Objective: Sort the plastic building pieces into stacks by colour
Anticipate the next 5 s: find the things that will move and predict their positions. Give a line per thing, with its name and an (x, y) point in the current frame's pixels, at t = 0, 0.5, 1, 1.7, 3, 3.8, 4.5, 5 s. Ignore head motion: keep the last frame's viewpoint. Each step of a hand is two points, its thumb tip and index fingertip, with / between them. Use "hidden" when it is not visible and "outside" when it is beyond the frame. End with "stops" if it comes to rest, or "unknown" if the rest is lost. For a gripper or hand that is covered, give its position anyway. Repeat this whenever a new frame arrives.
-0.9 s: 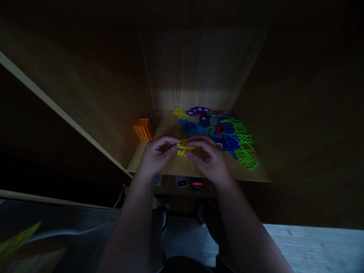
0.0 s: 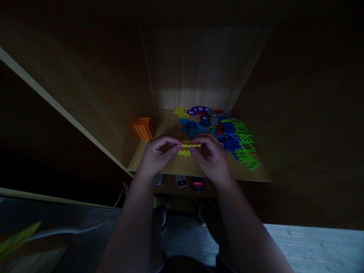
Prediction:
left hand: (182, 147)/(180, 145) (183, 150)/(183, 146) (183, 149)/(182, 145) (182, 148)/(181, 146) (181, 148)/(182, 140) (184, 156)/(179, 137) stops

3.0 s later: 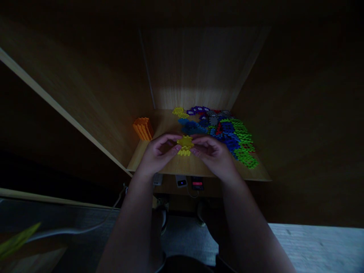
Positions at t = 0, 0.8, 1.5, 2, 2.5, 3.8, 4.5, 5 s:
left hand: (181, 148)/(181, 140) (183, 156)/(179, 137) (182, 154)/(180, 138) (182, 153)/(180, 139) (182, 153)/(180, 139) (182, 153)/(180, 139) (180, 148)/(179, 138) (180, 148)/(179, 138)
right hand: (192, 151)/(194, 146) (191, 150)/(191, 147) (190, 151)/(190, 147) (190, 152)/(191, 146) (190, 152)/(191, 145) (192, 149)/(192, 144) (183, 120)/(182, 121) (187, 120)/(185, 122)

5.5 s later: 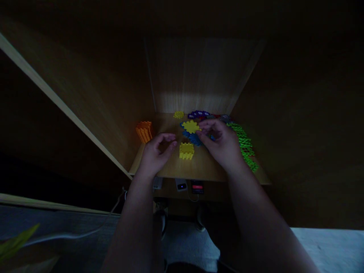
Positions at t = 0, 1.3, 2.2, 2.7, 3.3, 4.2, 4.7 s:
yellow plastic building piece: (191, 127) (194, 146) stops
left hand: (176, 144)/(175, 139) (186, 150)/(187, 147) (185, 149)/(184, 146) (189, 151)/(185, 148) (189, 152)/(185, 154) (191, 153)/(185, 150) (186, 149)/(185, 147)
right hand: (199, 132)/(198, 126) (198, 151)/(195, 147) (196, 150)/(195, 145) (194, 151)/(194, 150) (194, 150)/(197, 153) (194, 151)/(196, 152) (195, 152)/(196, 144)

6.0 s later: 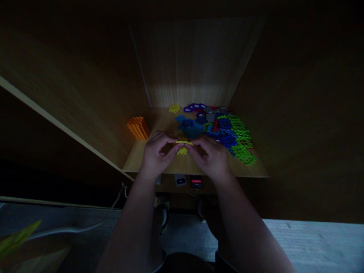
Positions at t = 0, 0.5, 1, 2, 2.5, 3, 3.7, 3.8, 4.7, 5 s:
left hand: (183, 146)/(177, 145) (184, 147)/(177, 151) (178, 142)/(178, 142) (182, 155)/(175, 132) (180, 151)/(177, 135) stops
right hand: (188, 146)/(190, 148) (188, 146)/(193, 151) (191, 143)/(190, 138) (186, 147)/(188, 143) (186, 148)/(188, 145) (186, 148)/(187, 145) (189, 146)/(188, 144) (189, 145)/(188, 143) (193, 144)/(192, 141) (193, 145)/(192, 141)

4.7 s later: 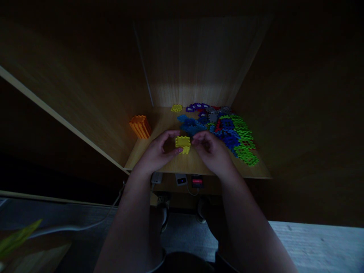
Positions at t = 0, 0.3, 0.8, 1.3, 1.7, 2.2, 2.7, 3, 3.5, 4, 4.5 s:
yellow plastic building piece: (176, 108) (176, 108) (176, 108) (176, 108) (176, 108) (176, 108) (176, 108) (175, 107) (174, 106) (177, 92) (179, 134)
yellow plastic building piece: hidden hidden hidden hidden hidden hidden hidden hidden hidden (178, 95) (178, 136)
right hand: (195, 143)/(194, 140) (195, 145)/(194, 141) (195, 145)/(194, 141) (195, 145)/(193, 141) (196, 145)/(194, 141) (198, 136)/(194, 133) (179, 112)/(180, 107) (178, 112)/(180, 107) (178, 108)/(176, 106) (180, 100)/(179, 94) (184, 141)/(176, 133)

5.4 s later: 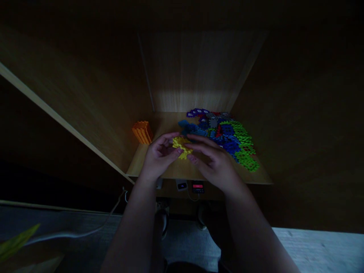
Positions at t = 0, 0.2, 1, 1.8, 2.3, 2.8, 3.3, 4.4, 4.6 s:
yellow plastic building piece: (181, 143) (181, 143) (186, 144) (193, 142) (194, 138) (193, 140) (190, 143) (185, 146) (185, 146)
yellow plastic building piece: (179, 143) (178, 143) (182, 144) (178, 140) (172, 135) (167, 138) (168, 143) hidden hidden
left hand: (182, 150)/(179, 136) (183, 152)/(180, 136) (186, 154)/(181, 138) (183, 148)/(174, 134) (177, 139)/(170, 133) (171, 140)/(167, 138) (172, 144)/(171, 141) (185, 157)/(181, 139) (184, 156)/(180, 138)
right hand: (191, 156)/(183, 146) (194, 156)/(184, 147) (192, 159)/(192, 155) (195, 153)/(199, 152) (195, 148)/(198, 145) (196, 148)/(196, 145) (193, 151)/(196, 149) (189, 154)/(192, 149) (188, 154)/(191, 149)

